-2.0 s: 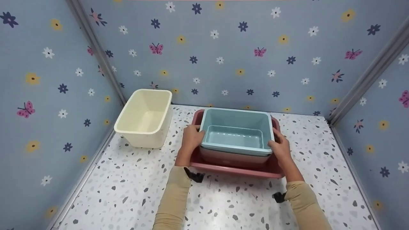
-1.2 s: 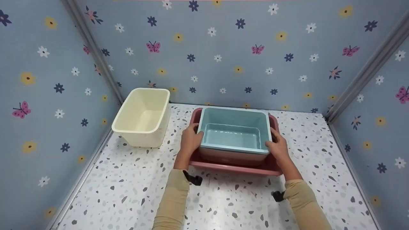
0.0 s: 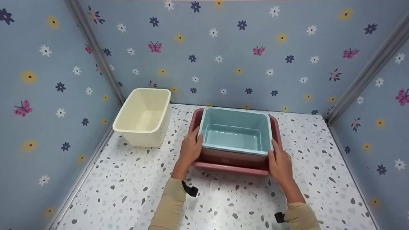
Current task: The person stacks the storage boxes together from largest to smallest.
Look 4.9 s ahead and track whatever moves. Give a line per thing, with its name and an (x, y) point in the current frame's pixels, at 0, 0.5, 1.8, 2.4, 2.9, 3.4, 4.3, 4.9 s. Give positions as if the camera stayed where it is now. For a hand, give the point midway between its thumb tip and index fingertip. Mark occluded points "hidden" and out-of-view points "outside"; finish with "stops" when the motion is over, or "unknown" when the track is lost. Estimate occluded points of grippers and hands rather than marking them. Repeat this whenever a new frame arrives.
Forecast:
cream plastic storage box: (143, 116) (143, 116) (147, 120) (151, 127) (152, 133) (152, 139) (153, 146) (153, 146)
left hand: (196, 127) (173, 124) (157, 134) (159, 144) (161, 152) (162, 160) (165, 169) (146, 158)

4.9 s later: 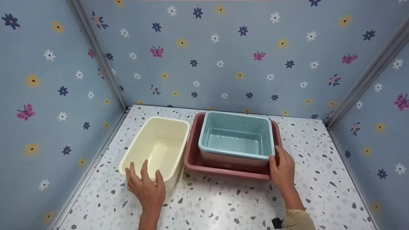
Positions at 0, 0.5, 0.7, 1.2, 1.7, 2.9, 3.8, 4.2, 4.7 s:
cream plastic storage box: (155, 150) (157, 151) (157, 152) (157, 152) (157, 152) (153, 144) (158, 118) (169, 112) (194, 110)
left hand: (148, 162) (133, 172) (133, 171) (134, 172) (136, 172) (129, 165) (121, 134) (125, 119) (147, 107)
right hand: (268, 146) (235, 130) (209, 126) (181, 120) (179, 122) (180, 117) (196, 99) (209, 98) (233, 104)

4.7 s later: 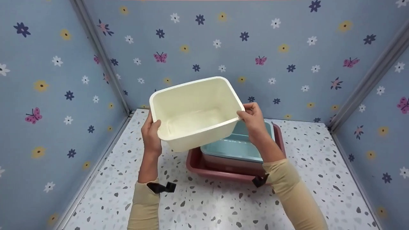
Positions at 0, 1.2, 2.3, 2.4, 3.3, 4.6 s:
cream plastic storage box: (197, 114) (238, 120) (242, 123) (242, 124) (241, 128) (239, 134)
left hand: (151, 110) (195, 102) (202, 112) (202, 113) (203, 117) (203, 124)
right hand: (235, 107) (272, 120) (274, 125) (273, 126) (273, 133) (270, 140)

